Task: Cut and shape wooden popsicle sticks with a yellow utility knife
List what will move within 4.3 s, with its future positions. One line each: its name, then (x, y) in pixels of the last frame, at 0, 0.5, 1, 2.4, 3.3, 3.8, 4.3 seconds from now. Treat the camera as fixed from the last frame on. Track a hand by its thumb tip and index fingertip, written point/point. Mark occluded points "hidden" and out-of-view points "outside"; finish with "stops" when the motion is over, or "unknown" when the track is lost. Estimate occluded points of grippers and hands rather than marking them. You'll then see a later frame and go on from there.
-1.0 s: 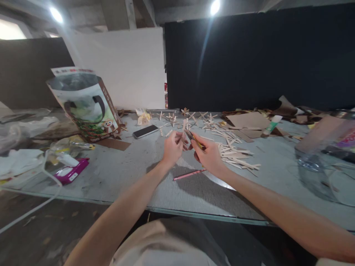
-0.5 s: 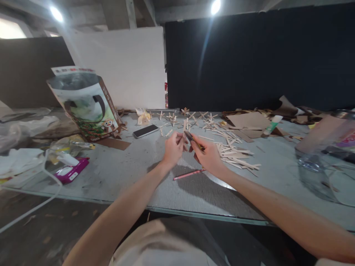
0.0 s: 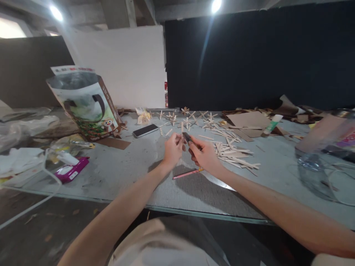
yellow and black utility knife: (192, 145) (195, 139) (195, 141) (203, 134) (196, 138) (194, 142) (194, 141)
wooden popsicle stick: (182, 132) (182, 129) (183, 128) (188, 141) (178, 130) (181, 131) (183, 131)
left hand: (187, 134)/(182, 141) (187, 131)/(181, 138) (188, 132)/(182, 139) (186, 141)/(186, 144) (187, 133)/(183, 138) (185, 133)/(184, 142) (183, 135)/(183, 145)
right hand: (186, 142)/(183, 141) (189, 140)/(185, 135) (190, 141)/(185, 136) (193, 137)/(197, 139) (193, 141)/(193, 137) (191, 143)/(186, 134) (193, 142)/(187, 133)

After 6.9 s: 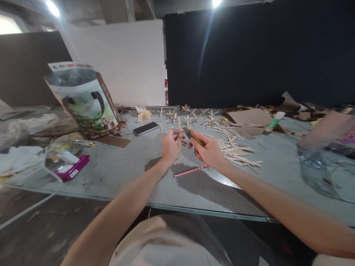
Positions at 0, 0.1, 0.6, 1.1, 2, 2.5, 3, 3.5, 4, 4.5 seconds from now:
yellow and black utility knife: (194, 137) (194, 137) (193, 138) (192, 141) (193, 140) (197, 139) (203, 131) (206, 129) (197, 135) (196, 136)
wooden popsicle stick: (180, 126) (180, 127) (181, 128) (180, 129) (181, 129) (179, 124) (190, 141) (193, 137) (184, 123) (184, 125)
left hand: (185, 129)/(181, 135) (185, 130)/(180, 135) (186, 130)/(181, 135) (185, 131)/(181, 137) (186, 130)/(181, 137) (183, 127)/(180, 133) (196, 140)/(190, 145) (197, 137)/(195, 143) (187, 129)/(187, 134) (187, 130)/(187, 136)
right hand: (189, 139)/(185, 130) (189, 139)/(184, 131) (189, 140)/(184, 132) (189, 143)/(183, 135) (194, 147)/(182, 134) (195, 139)/(188, 130) (194, 134)/(194, 137) (200, 130)/(201, 129) (194, 137)/(191, 132) (194, 139)/(189, 130)

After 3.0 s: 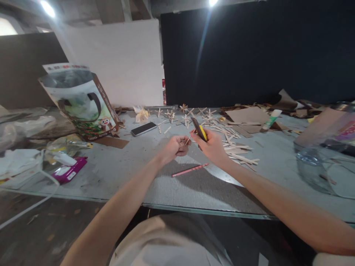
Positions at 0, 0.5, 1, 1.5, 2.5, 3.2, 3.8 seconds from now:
yellow and black utility knife: (200, 131) (203, 129) (195, 135) (194, 135) (190, 142) (188, 146) (191, 146)
wooden popsicle stick: (187, 141) (190, 137) (181, 123) (182, 124) (179, 130) stops
left hand: (193, 140)/(188, 145) (194, 136)/(193, 142) (184, 129)/(185, 133) (185, 129)/(185, 136) (181, 134)/(182, 143) (180, 136)/(184, 141) (180, 131)/(182, 138)
right hand: (191, 133)/(192, 136) (197, 129)/(199, 128) (191, 137)/(188, 131) (191, 139)/(187, 129) (184, 139)/(182, 137) (182, 139)/(183, 138) (186, 138)/(187, 136)

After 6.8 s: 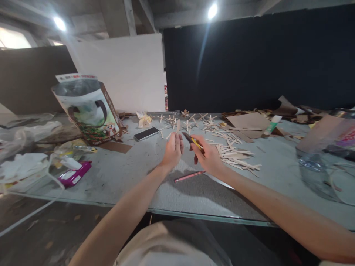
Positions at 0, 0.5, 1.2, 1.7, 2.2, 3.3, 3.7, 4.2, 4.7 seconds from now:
yellow and black utility knife: (195, 143) (195, 144) (195, 144) (193, 145) (191, 149) (192, 147) (191, 147) (190, 150) (192, 151)
left hand: (179, 133)/(181, 142) (180, 134)/(183, 142) (181, 137)/(183, 144) (182, 138)/(183, 145) (180, 143)/(183, 144) (182, 137)/(182, 143) (181, 140)/(183, 144) (182, 144)/(182, 145) (183, 145)/(182, 145)
right hand: (191, 144)/(187, 140) (193, 145)/(186, 137) (192, 144)/(185, 141) (190, 146)/(184, 145) (186, 145)/(186, 149) (188, 142)/(189, 148) (186, 145)/(188, 152) (186, 145)/(188, 149) (187, 144)/(188, 148)

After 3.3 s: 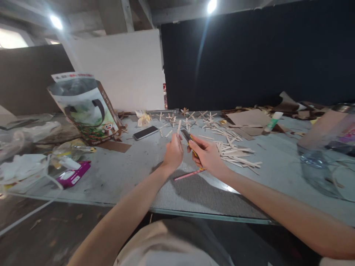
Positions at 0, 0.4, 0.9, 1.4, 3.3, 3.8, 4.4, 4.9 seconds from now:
yellow and black utility knife: (191, 146) (190, 146) (189, 148) (191, 150) (204, 134) (202, 135) (204, 136) (205, 143)
wooden popsicle stick: (179, 129) (180, 130) (179, 131) (178, 131) (188, 141) (189, 143) (180, 134) (172, 128)
left hand: (181, 136)/(181, 141) (180, 138)/(182, 143) (182, 142)/(181, 144) (182, 144)/(181, 144) (187, 141)/(182, 150) (193, 143)/(183, 151) (180, 133)/(180, 142) (173, 133)/(177, 135)
right hand: (186, 140)/(188, 146) (184, 143)/(187, 150) (184, 143)/(187, 147) (185, 142)/(187, 147) (192, 137)/(195, 137) (191, 139)/(198, 143) (200, 139)/(202, 144) (202, 146)/(206, 149)

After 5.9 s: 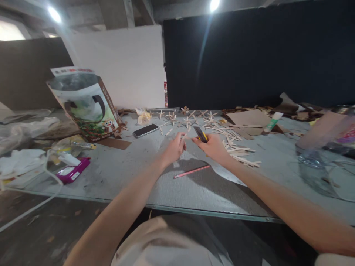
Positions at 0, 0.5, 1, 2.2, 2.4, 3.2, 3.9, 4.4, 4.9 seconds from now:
yellow and black utility knife: (201, 135) (200, 136) (200, 135) (198, 136) (196, 138) (195, 139) (194, 141) (194, 141) (191, 142)
wooden popsicle stick: (184, 137) (187, 140) (189, 140) (196, 149) (196, 149) hidden hidden hidden hidden
wooden popsicle stick: (189, 140) (185, 136) (179, 134) (179, 129) (182, 129) (185, 130) (182, 129) stops
left hand: (186, 139)/(188, 137) (185, 143)/(188, 140) (178, 138)/(181, 136) (187, 132)/(184, 138) (186, 131)/(184, 139) (188, 133)/(188, 142) (187, 135)/(187, 144) stops
right hand: (191, 138)/(200, 146) (190, 140)/(199, 148) (191, 139)/(199, 147) (193, 138)/(195, 134) (192, 140)/(190, 137) (193, 141)/(188, 138) (190, 141)/(186, 146) stops

